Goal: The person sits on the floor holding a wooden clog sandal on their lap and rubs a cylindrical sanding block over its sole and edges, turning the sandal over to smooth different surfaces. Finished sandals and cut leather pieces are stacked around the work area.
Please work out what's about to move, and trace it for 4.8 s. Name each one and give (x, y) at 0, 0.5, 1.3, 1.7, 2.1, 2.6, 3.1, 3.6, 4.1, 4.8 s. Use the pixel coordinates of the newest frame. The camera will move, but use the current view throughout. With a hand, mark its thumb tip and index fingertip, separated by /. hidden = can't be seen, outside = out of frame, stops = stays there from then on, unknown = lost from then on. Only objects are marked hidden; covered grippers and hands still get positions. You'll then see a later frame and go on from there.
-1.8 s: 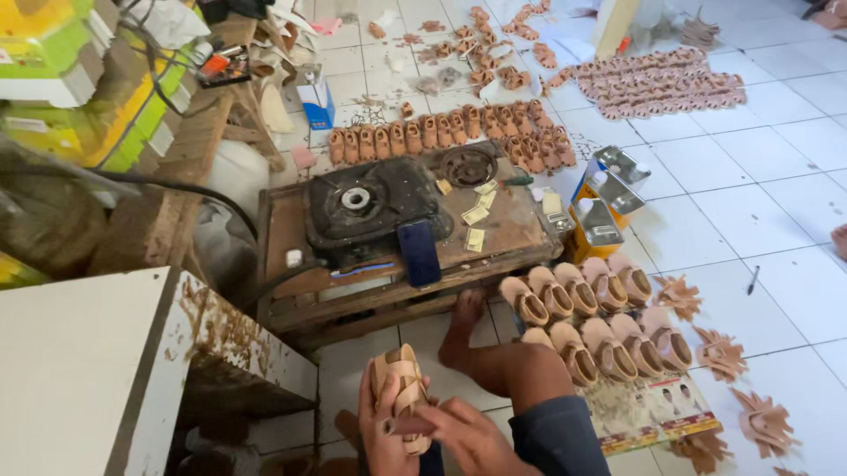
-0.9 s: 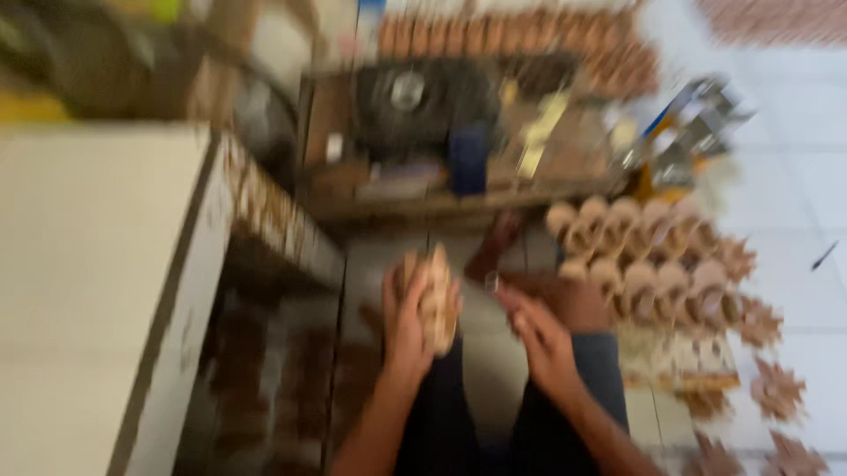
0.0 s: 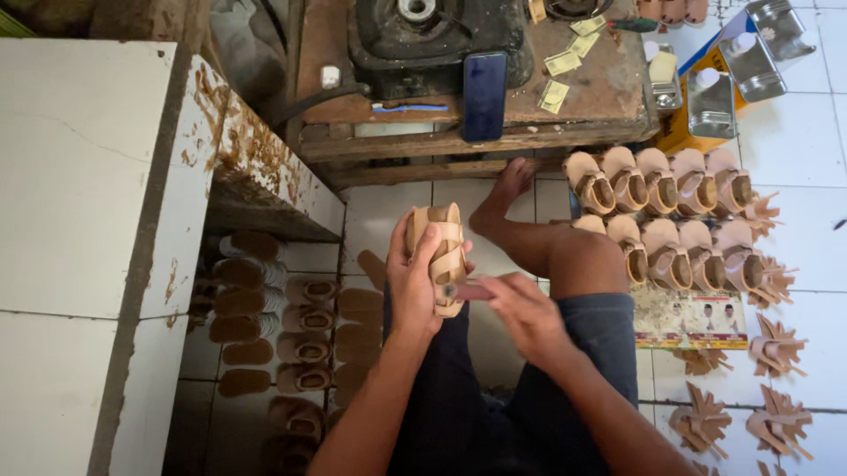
reddish cylindrical sanding tool: (471, 291) (491, 260) (472, 274) (489, 249) (488, 259) (498, 251) (548, 247) (587, 353) (583, 370) (654, 221)
tan strapped sandal: (439, 258) (449, 267) (455, 278) (453, 277) (453, 278) (455, 276) (483, 297) (499, 294) (524, 299) (401, 242)
left hand: (431, 229)/(418, 207) (439, 237)/(430, 215) (445, 248)/(436, 222) (445, 245)/(437, 220) (445, 244)/(434, 219) (450, 248)/(439, 220) (502, 277)/(494, 236) (440, 239)/(518, 235) (468, 229)/(522, 257) (388, 244)/(400, 232)
right hand: (491, 301)/(482, 276) (505, 274)/(495, 250) (503, 288)/(494, 263) (514, 272)/(508, 244) (510, 271)/(505, 245) (514, 270)/(509, 244) (542, 283)/(528, 272) (524, 336)/(549, 300) (532, 335)/(550, 313) (609, 233)/(615, 214)

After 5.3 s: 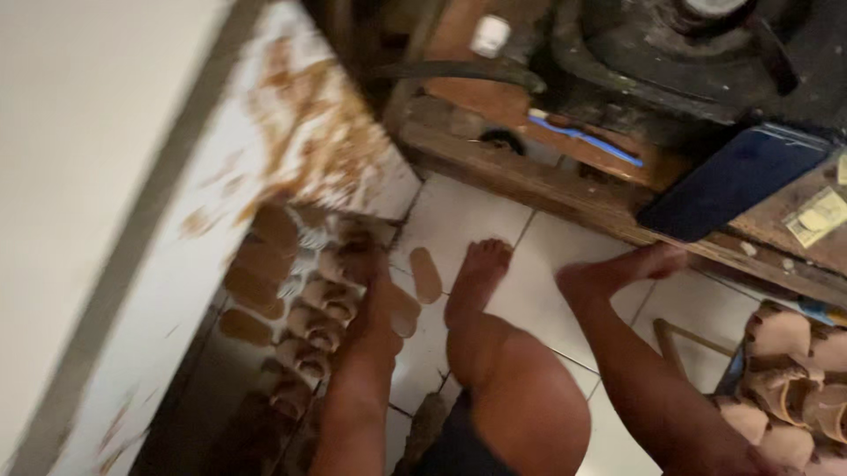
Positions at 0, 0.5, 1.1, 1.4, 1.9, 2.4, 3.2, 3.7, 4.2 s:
reddish cylindrical sanding tool: hidden hidden outside outside outside outside outside outside (523, 463)
tan strapped sandal: (352, 257) (348, 232) stops
tan strapped sandal: (331, 299) (334, 258) (405, 331) (498, 442) (488, 433) (495, 436) stops
left hand: (362, 210)/(344, 227) (321, 226)/(325, 234) (376, 332)/(423, 309) outside/(526, 391) (523, 468)/(529, 403) outside/(534, 407) (524, 466)/(537, 413) (518, 444)/(535, 408) (520, 448)/(537, 411)

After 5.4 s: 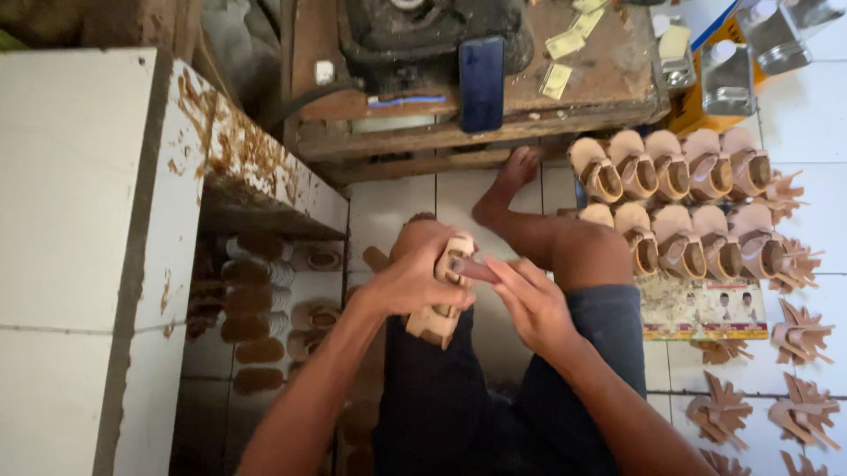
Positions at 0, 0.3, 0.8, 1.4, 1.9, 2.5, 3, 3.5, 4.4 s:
reddish cylindrical sanding tool: (475, 270) (461, 263) (481, 279) (502, 248) (462, 258) (500, 269) (476, 276) (501, 280) (507, 230)
tan strapped sandal: (443, 291) (449, 293) (446, 289) (449, 250) (461, 257) (449, 256) (459, 272) (458, 281) (521, 328)
left hand: (470, 297)/(477, 254) (472, 299)/(482, 258) (468, 295)/(480, 255) (470, 286)/(469, 226) (477, 285)/(480, 233) (473, 288)/(471, 224) (476, 299)/(476, 234) (478, 304)/(480, 247) (544, 358)/(550, 299)
right hand: (499, 285)/(493, 257) (502, 285)/(494, 257) (501, 290)/(492, 261) (517, 272)/(511, 243) (505, 278)/(498, 249) (511, 286)/(506, 257) (509, 291)/(502, 264) (517, 294)/(508, 266) (519, 286)/(509, 262)

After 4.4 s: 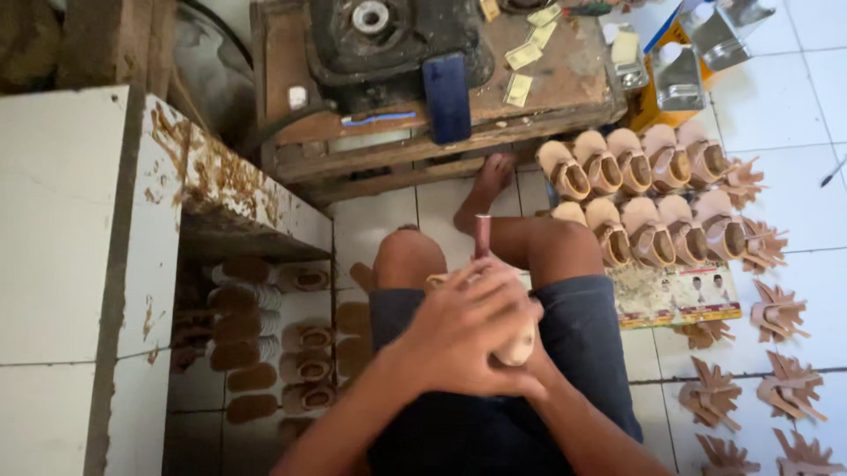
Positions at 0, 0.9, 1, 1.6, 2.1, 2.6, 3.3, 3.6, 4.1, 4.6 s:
reddish cylindrical sanding tool: (482, 238) (489, 309) (501, 307) (482, 319) (439, 294) (433, 298) (461, 276) (446, 273) (465, 269) (468, 245)
tan strapped sandal: (500, 331) (436, 287) (435, 285) (439, 290) (404, 270) (410, 269) (410, 273) (415, 275) stops
left hand: (522, 355)/(520, 297) (419, 257)/(438, 255) (420, 255)/(441, 254) (421, 258)/(444, 258) (393, 244)/(375, 226) (400, 245)/(381, 224) (401, 249)/(387, 225) (406, 252)/(392, 227) (407, 252)/(393, 225) (411, 256)/(394, 227)
right hand: (498, 291)/(486, 268) (501, 318)/(493, 292) (508, 320)/(502, 295) (496, 326)/(491, 301) (465, 308)/(453, 281) (464, 304)/(452, 282) (474, 289)/(462, 266) (466, 279)/(452, 256) (480, 275)/(468, 251) (482, 262)/(472, 237)

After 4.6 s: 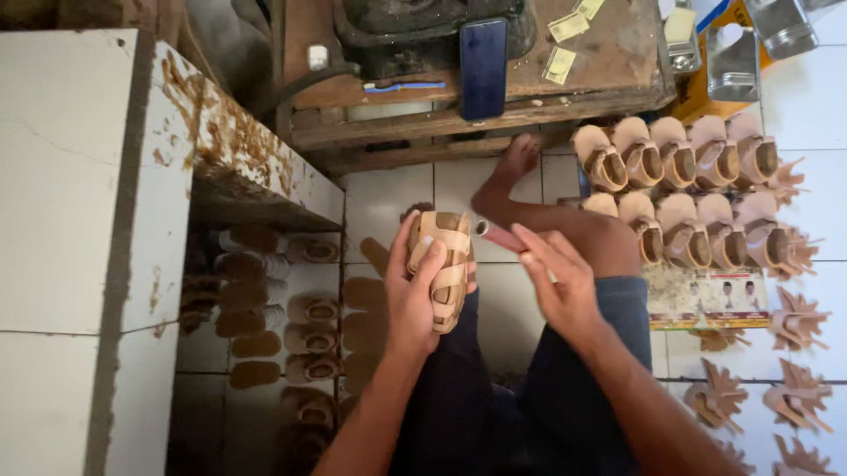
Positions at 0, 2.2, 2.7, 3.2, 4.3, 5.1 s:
reddish cylindrical sanding tool: (502, 238) hidden hidden hidden (466, 280) (492, 278)
tan strapped sandal: (443, 270) (313, 275) (321, 276) stops
tan strapped sandal: (312, 308) (312, 308) (312, 308) (315, 306) (445, 253) (456, 261)
left hand: (439, 246)/(421, 212) (301, 239)/(285, 256) (318, 222)/(299, 225) (294, 264)/(296, 277) (446, 227)/(442, 203) (463, 232)/(455, 208)

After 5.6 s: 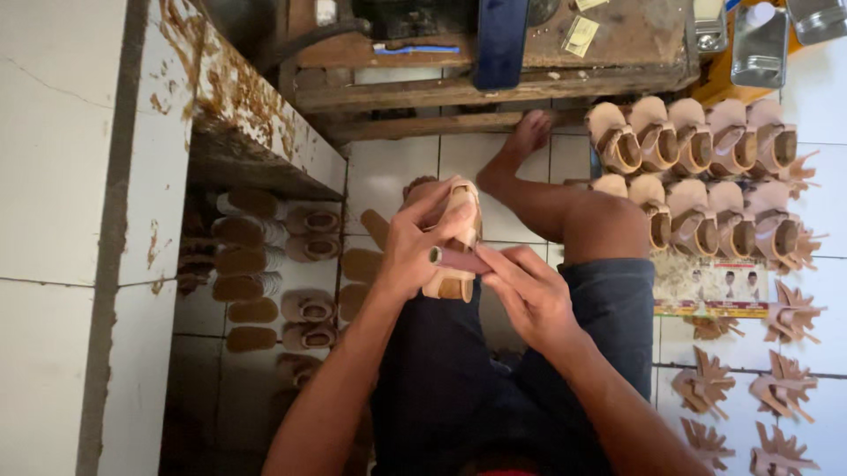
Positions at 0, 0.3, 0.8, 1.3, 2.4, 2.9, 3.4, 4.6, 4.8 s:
reddish cylindrical sanding tool: (459, 260) (502, 243) (463, 228) (469, 243) (493, 251) (498, 244) (520, 217) (502, 241) (496, 239)
tan strapped sandal: (454, 241) (453, 241) (455, 245) (448, 246) (454, 262) (453, 260) (460, 214) (462, 226) (459, 225)
left hand: (464, 210)/(457, 182) (456, 207)/(455, 181) (454, 207)/(455, 187) (442, 203)/(453, 192) (478, 276)/(486, 211) (473, 276)/(482, 212) (480, 261)/(483, 182) stops
right hand: (500, 287)/(493, 258) (515, 266)/(512, 237) (501, 261)/(498, 233) (488, 267)/(483, 239) (516, 264)/(509, 236) (507, 264)/(502, 234) (526, 246)/(522, 214) (512, 252)/(509, 223) (513, 253)/(510, 226)

